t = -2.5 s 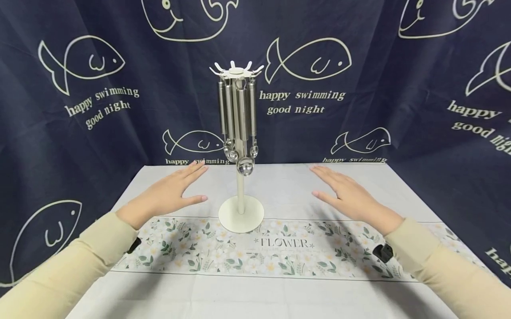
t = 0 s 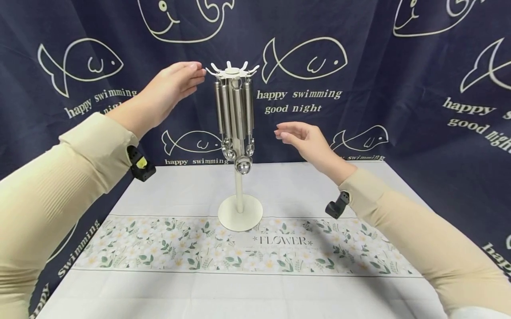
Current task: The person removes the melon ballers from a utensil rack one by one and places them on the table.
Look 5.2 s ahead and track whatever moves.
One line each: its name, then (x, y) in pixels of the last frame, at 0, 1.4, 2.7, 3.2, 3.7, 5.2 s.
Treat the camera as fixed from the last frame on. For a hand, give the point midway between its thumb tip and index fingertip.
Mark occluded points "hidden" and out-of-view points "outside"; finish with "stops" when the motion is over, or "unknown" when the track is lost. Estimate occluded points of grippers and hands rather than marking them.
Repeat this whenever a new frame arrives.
small steel melon baller: (250, 115) (251, 116) (261, 103) (271, 111) (281, 121) (288, 154)
left hand: (204, 64) (219, 66) (216, 66) (216, 69) (215, 64) (216, 64)
right hand: (283, 131) (256, 110) (265, 103) (274, 110) (285, 121) (292, 154)

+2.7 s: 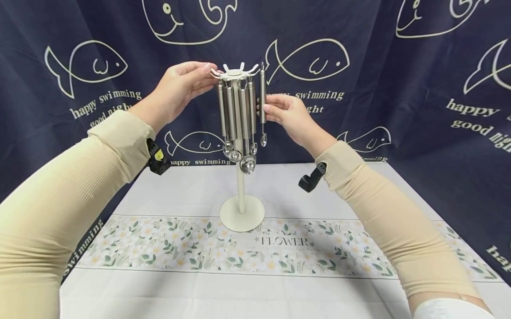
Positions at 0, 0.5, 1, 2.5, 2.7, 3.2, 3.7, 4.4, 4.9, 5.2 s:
small steel melon baller: (263, 105) (273, 112) (283, 122) (290, 155) (289, 160) (290, 169) (288, 176) (286, 185) (285, 189) (285, 191)
right hand: (267, 104) (277, 111) (287, 122) (294, 155) (293, 159) (294, 167) (292, 174) (291, 182) (290, 186) (290, 188)

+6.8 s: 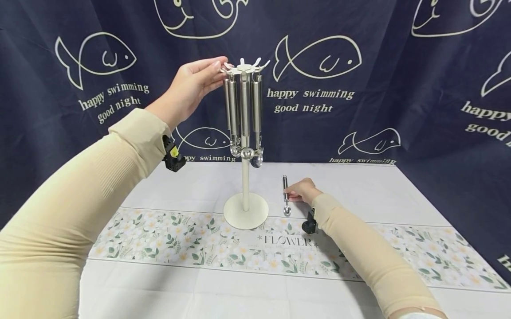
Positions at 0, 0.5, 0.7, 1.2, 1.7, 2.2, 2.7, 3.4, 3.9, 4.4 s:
small steel melon baller: hidden hidden hidden hidden hidden hidden hidden (259, 113) (260, 109) (270, 96)
right hand: (294, 191) (295, 190) (296, 186) (289, 168) (281, 148) (274, 130) (268, 115) (264, 111) (265, 109) (273, 103)

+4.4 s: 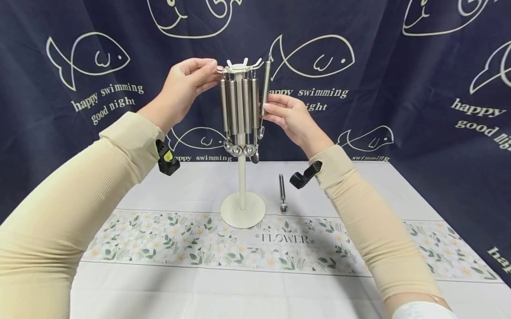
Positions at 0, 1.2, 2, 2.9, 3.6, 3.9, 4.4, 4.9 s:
small steel melon baller: (265, 96) (278, 114) (286, 123) (292, 138) (302, 154) (299, 164) (296, 177) (294, 183)
right hand: (268, 102) (280, 118) (289, 127) (295, 141) (306, 156) (304, 166) (300, 177) (299, 184)

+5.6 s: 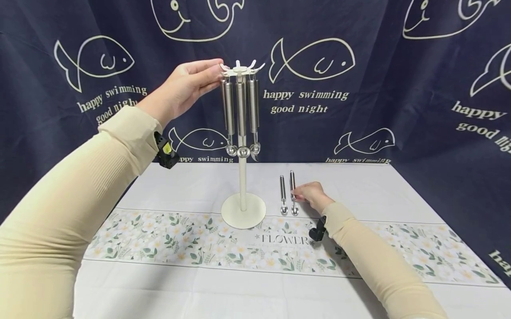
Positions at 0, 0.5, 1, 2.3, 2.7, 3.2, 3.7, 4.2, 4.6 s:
right hand: (299, 192) (301, 193) (300, 194) (293, 171) (288, 156) (276, 134) (265, 115) (260, 110) (260, 110)

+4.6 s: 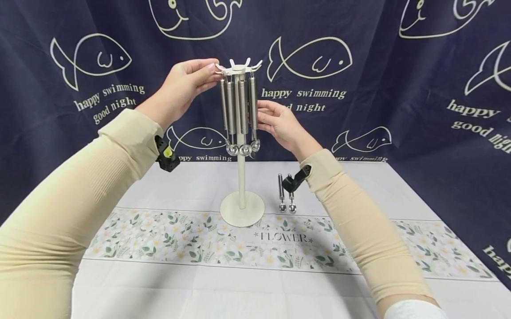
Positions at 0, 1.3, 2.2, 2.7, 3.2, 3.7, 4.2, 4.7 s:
large steel melon baller: (251, 115) (265, 107) (283, 118) (291, 122) (298, 128) (305, 140) (309, 149) (310, 161)
right hand: (258, 108) (271, 103) (287, 114) (294, 118) (301, 126) (309, 136) (314, 146) (315, 157)

